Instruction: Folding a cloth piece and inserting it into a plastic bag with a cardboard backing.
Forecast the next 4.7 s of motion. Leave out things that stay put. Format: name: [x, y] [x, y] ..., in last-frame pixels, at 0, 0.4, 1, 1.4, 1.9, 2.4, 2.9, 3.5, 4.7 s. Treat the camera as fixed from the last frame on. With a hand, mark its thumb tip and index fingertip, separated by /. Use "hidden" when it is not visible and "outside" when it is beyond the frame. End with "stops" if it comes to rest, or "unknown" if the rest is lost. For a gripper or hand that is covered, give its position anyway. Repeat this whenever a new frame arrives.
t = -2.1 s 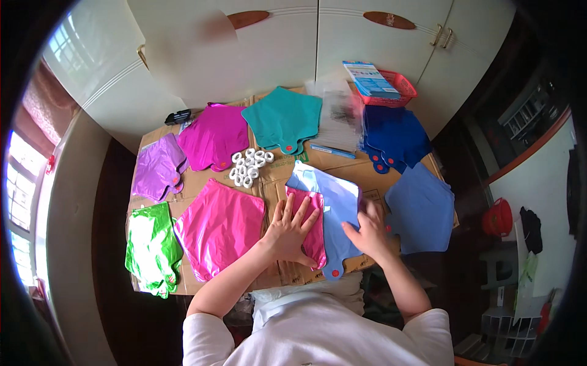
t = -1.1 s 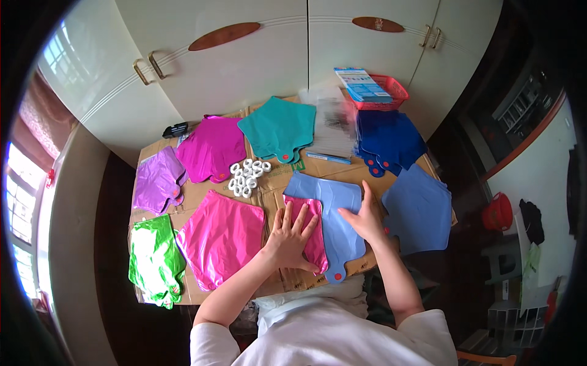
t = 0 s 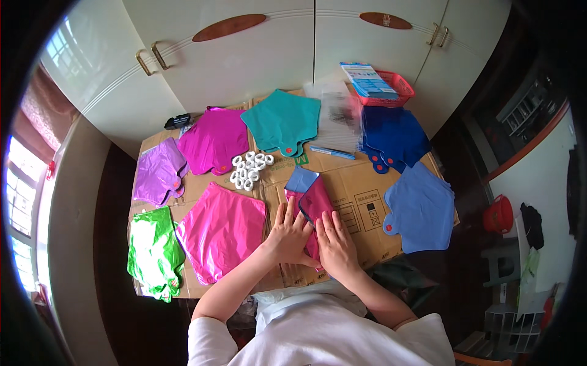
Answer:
pink and blue foil balloon bundle: [312, 212] [313, 214] [313, 215] [313, 217] [313, 217] [313, 217] [316, 218] [319, 224] [315, 220]
left hand: [317, 264]/[308, 219] [305, 204]/[299, 201] [296, 205]/[293, 198] [296, 204]/[290, 198] [296, 204]/[291, 196] [325, 228]/[334, 211] [321, 206]/[318, 176] [319, 207]/[318, 175] [315, 193]/[306, 163]
right hand: [322, 241]/[320, 219] [321, 241]/[319, 222] [318, 244]/[315, 229] [317, 247]/[312, 233] [317, 247]/[311, 236] [317, 249]/[314, 242] [317, 248]/[311, 235] [327, 224]/[327, 208] [322, 246]/[321, 239]

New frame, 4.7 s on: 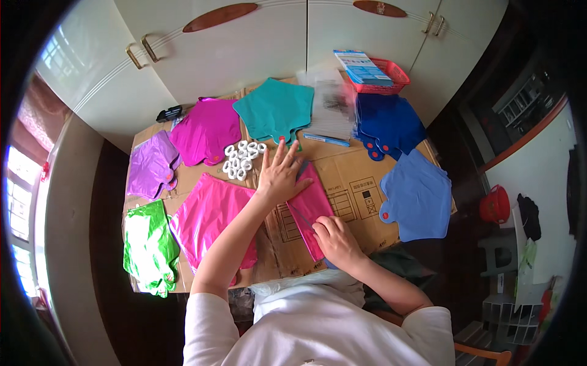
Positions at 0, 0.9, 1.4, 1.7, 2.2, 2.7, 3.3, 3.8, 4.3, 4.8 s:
pink and blue foil balloon bundle: [310, 209] [308, 203] [303, 201] [303, 203] [301, 202] [311, 217] [316, 226] stops
left hand: [310, 181]/[300, 151] [296, 213]/[284, 206] [291, 212]/[282, 205] [292, 213]/[289, 201] [292, 208]/[287, 199] [289, 218]/[298, 204] [289, 226]/[297, 205] [285, 225]/[296, 208] [295, 244]/[295, 219] [295, 247]/[294, 221]
right hand: [318, 235]/[316, 228] [314, 232]/[308, 219] [308, 228]/[304, 214] [309, 226]/[310, 208] [310, 225]/[311, 208] [308, 229]/[310, 211] [310, 232]/[314, 207] [312, 234]/[315, 206] [313, 239]/[316, 210] [318, 238]/[314, 213]

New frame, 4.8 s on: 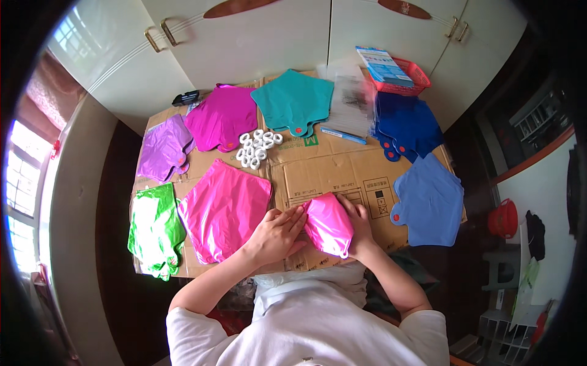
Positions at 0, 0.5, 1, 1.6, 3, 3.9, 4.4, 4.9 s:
pink and blue foil balloon bundle: [327, 224] [329, 223] [328, 223] [324, 229] [316, 224] [314, 221] [316, 220] [324, 209]
left hand: [303, 242]/[304, 215] [308, 244]/[304, 213] [306, 245]/[304, 215] [302, 249]/[299, 218] [292, 225]/[294, 221] [290, 217]/[293, 214] [292, 215]/[294, 213] [304, 201]/[304, 200]
right hand: [327, 234]/[325, 208] [335, 193]/[328, 189] [342, 182]/[338, 178] [313, 228]/[309, 195] [341, 226]/[333, 214] [338, 213]/[333, 209] [333, 216]/[333, 210] [335, 194]/[335, 194]

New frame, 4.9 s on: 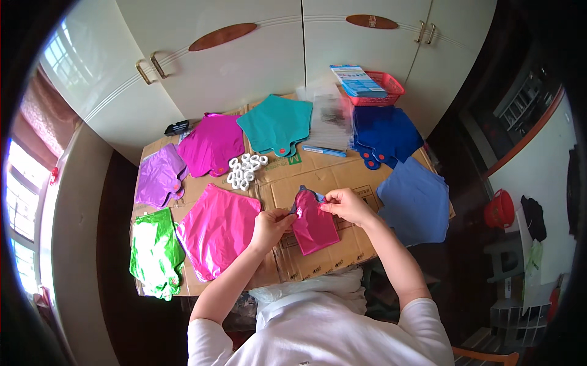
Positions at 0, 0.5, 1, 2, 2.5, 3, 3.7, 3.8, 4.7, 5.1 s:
pink and blue foil balloon bundle: [313, 222] [318, 228] [315, 234] stops
cardboard backing card with blue flap: hidden hidden hidden hidden hidden hidden [329, 136] [330, 136] [324, 152] [325, 153]
left hand: [293, 216]/[293, 215] [291, 227]/[291, 225] [290, 243]/[292, 238] [285, 246]/[294, 230] [278, 227]/[284, 215] [313, 166]/[320, 149] [322, 154]/[323, 151] [323, 156]/[325, 154] [314, 164]/[313, 162] [316, 160]/[318, 158]
right hand: [321, 207]/[322, 207] [326, 203]/[324, 201] [320, 216]/[317, 210] [318, 241]/[316, 217] [316, 242]/[312, 224] [313, 261]/[313, 226] [313, 262]/[315, 227] unknown

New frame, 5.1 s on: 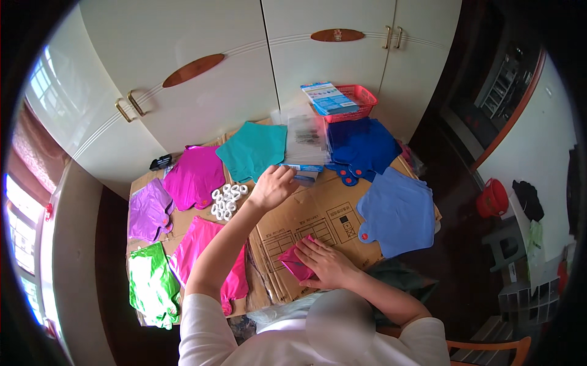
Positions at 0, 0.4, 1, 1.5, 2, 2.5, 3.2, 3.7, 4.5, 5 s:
pink and blue foil balloon bundle: [300, 260] [307, 277] [290, 246] [293, 247] stops
cardboard backing card with blue flap: [301, 176] [293, 211] [294, 240] [298, 239] [300, 239] [296, 241] stops
small white ribbon coil: hidden hidden hidden hidden hidden hidden hidden [237, 205] [286, 223] hidden
left hand: [293, 184]/[294, 182] [277, 242]/[281, 236] [273, 281]/[271, 269] [276, 279]/[272, 260] [290, 284]/[282, 260] [296, 291]/[293, 260] [311, 295]/[300, 263] stops
right hand: [301, 283]/[299, 248] [316, 289]/[307, 266] [288, 241]/[289, 241] [291, 242]/[292, 241] [289, 244]/[299, 236] [300, 245]/[288, 228] [267, 224]/[262, 218] [237, 203]/[233, 200] [298, 231]/[288, 209] [293, 237]/[295, 237]

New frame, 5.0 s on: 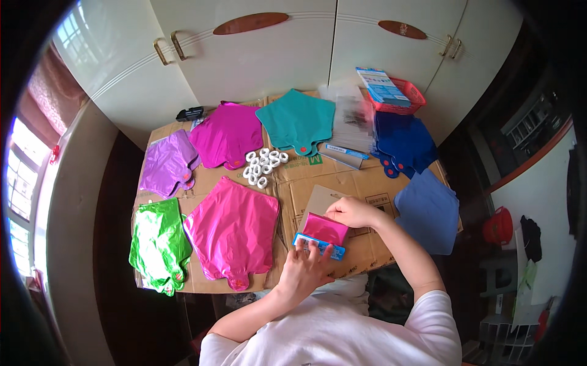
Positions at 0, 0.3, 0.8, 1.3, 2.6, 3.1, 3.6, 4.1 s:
pink and blue foil balloon bundle: [325, 231] [325, 229] [324, 230] [324, 229] [325, 228] [325, 228] [317, 217] [322, 227]
clear plastic bag: hidden hidden hidden [355, 121] [353, 105] [387, 143] [380, 195] [378, 196]
left hand: [329, 278]/[329, 247] [325, 267]/[330, 244] [314, 261]/[330, 244] [315, 256]/[321, 240] [315, 253]/[318, 241] [312, 253]/[318, 240] [307, 245]/[313, 230] [309, 250]/[315, 240]
right hand: [327, 217]/[327, 217] [323, 220]/[325, 222] [304, 201]/[299, 187] [302, 205]/[295, 187] [360, 113]/[368, 110] [387, 124]/[396, 115] [375, 197]/[376, 188] [367, 207]/[368, 204]

